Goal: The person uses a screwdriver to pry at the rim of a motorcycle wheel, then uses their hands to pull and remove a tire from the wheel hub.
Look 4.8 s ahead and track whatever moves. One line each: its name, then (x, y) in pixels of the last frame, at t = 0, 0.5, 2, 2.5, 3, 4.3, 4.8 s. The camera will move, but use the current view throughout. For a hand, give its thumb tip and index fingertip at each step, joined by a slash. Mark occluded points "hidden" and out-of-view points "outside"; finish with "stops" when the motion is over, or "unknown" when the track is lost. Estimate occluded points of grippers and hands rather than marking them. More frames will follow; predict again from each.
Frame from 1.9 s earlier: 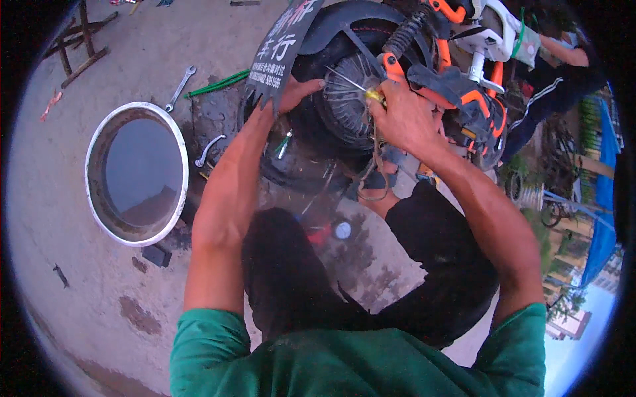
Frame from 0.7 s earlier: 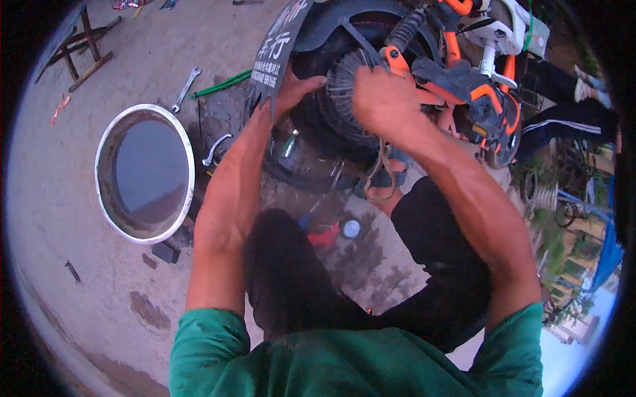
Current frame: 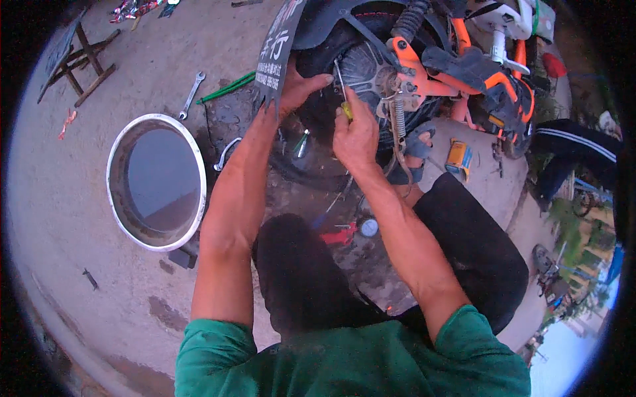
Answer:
yellow-handled screwdriver: (346, 105) (342, 101) (344, 104) (352, 94) (355, 45) (482, 100) (471, 150)
scooter rear wheel with black tire: (366, 79) (363, 79) (363, 79) (365, 75) (337, 75) (370, 85) (369, 84)
right hand: (343, 110)/(350, 89) (339, 105)/(346, 81) (348, 123)/(346, 110) (351, 111)/(360, 99) (346, 38)/(354, 27) (486, 199)/(458, 153) (474, 188)/(472, 145)

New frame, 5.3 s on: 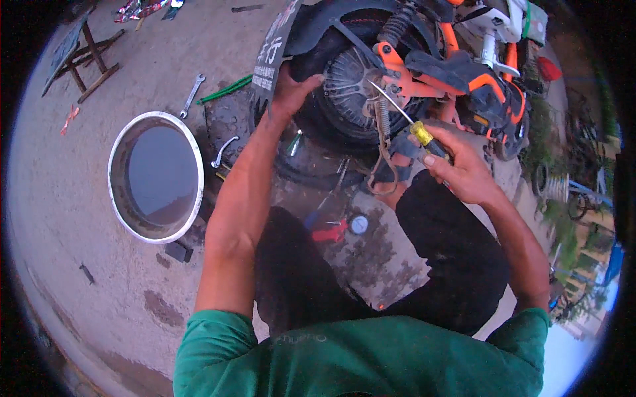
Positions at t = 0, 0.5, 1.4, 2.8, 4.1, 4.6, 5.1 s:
yellow-handled screwdriver: (418, 130) (435, 134) (428, 110) (425, 118) (403, 117) stops
left hand: (323, 78)/(296, 58) (316, 78)/(293, 59) (322, 110)/(285, 101) (341, 115)/(301, 117) (354, 128)/(315, 139) (338, 65)/(304, 64) (332, 90)/(286, 94)
right hand: (428, 160)/(422, 127) (431, 146)/(437, 140) (419, 119)/(427, 100) (419, 130)/(419, 118) (396, 133)/(408, 133) (395, 136)/(406, 135) (405, 132)/(410, 116)

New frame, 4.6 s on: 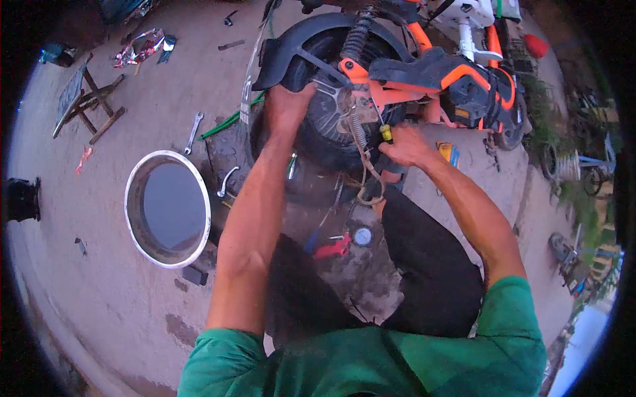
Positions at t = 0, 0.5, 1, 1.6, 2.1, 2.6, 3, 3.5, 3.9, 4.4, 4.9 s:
yellow-handled screwdriver: (386, 130) (388, 128) (388, 131) (430, 121) (438, 143) (418, 121) (406, 107) (368, 37) (351, 35) (352, 32) (338, 32)
left hand: (312, 89)/(285, 93) (310, 113)/(272, 123) (308, 90)/(282, 91) (300, 94)/(282, 85) (302, 93)/(281, 82) (307, 84)/(287, 83) (307, 82)/(288, 72) (307, 80)/(292, 77) (308, 85)/(294, 75) (311, 80)/(298, 75) (307, 99)/(274, 90)
right hand: (381, 147)/(393, 143) (390, 141)/(394, 124) (388, 145)/(390, 124) (439, 133)/(431, 116) (444, 144)/(435, 126) (424, 124)/(421, 117) (411, 111)/(412, 106) (380, 34)/(374, 26) (352, 30)/(366, 34) (362, 30)/(354, 26) (350, 33)/(347, 30)

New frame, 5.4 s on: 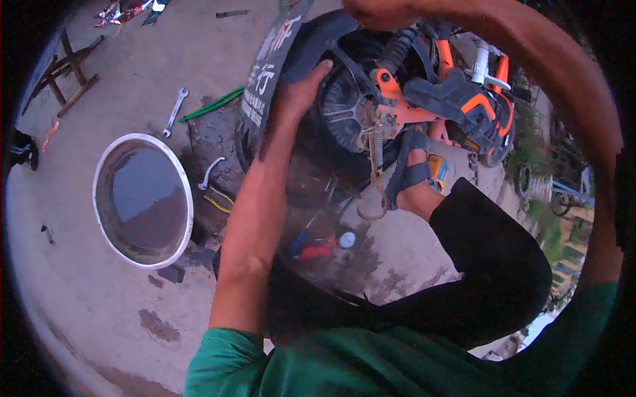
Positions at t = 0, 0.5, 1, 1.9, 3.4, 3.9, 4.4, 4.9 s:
yellow-handled screwdriver: (397, 38) (408, 38) (383, 49) (394, 40) (341, 136) (342, 134) (339, 132) (341, 150)
left hand: (337, 64)/(320, 48) (333, 66)/(315, 52) (333, 68)/(316, 57) (337, 68)/(319, 50) (329, 64)/(310, 54) (338, 62)/(325, 68) (332, 63)/(309, 57) (334, 65)/(313, 53)
right hand: (381, 27)/(383, 16) (414, 39)/(416, 41) (393, 51)/(399, 57) (409, 49)/(406, 44) (340, 142)/(349, 132) (338, 136)/(347, 131) (335, 140)/(345, 130) (340, 162)/(352, 144)

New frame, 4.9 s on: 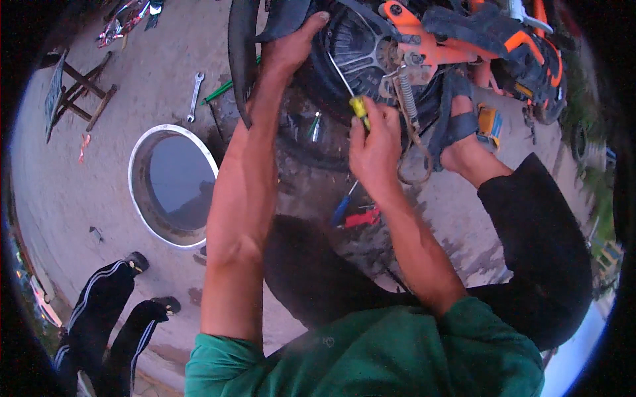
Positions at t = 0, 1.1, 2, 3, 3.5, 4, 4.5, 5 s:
yellow-handled screwdriver: (357, 104) (376, 46) (368, 43) (364, 45) (511, 133) (497, 101) (535, 105) (528, 79)
right hand: (358, 118)/(369, 96) (379, 53)/(399, 44) (374, 51)/(388, 43) (379, 48)/(384, 44) (514, 143)/(508, 129) (504, 118)/(501, 103) (541, 123)/(532, 105) (526, 114)/(522, 94)

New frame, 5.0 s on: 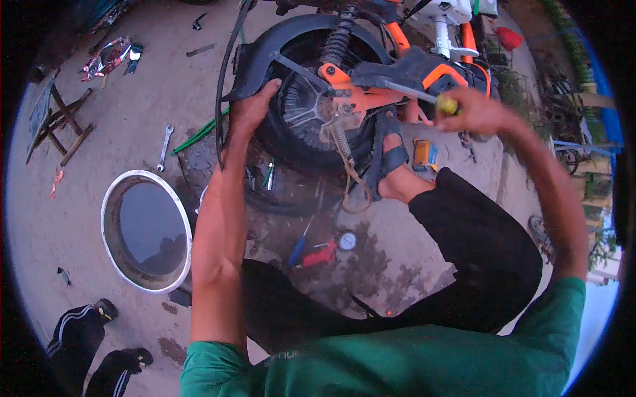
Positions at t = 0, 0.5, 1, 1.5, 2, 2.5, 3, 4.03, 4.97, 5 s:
yellow-handled screwdriver: (444, 103) (380, 149) (376, 147) (401, 133) (403, 130) (434, 145) (307, 154) (296, 145) (332, 163) (340, 153)
scooter rear wheel with black tire: (316, 111) (315, 110) (320, 109) (315, 110) (307, 118) (308, 118) (308, 115) (305, 116) stops
left hand: (278, 82)/(263, 72) (278, 80)/(262, 69) (276, 83)/(261, 76) (273, 87)/(254, 81) (269, 91)/(248, 82) (271, 97)/(252, 90) (273, 96)/(254, 92) (265, 99)/(248, 97) (270, 114)/(239, 120) (270, 113)/(240, 118)
right hand: (445, 131)/(441, 117) (388, 152)/(377, 125) (380, 153)/(370, 124) (399, 140)/(379, 122) (401, 136)/(386, 130) (438, 148)/(429, 134) (317, 156)/(308, 152) (295, 155)/(298, 138) (338, 180)/(335, 148) (345, 168)/(340, 137)

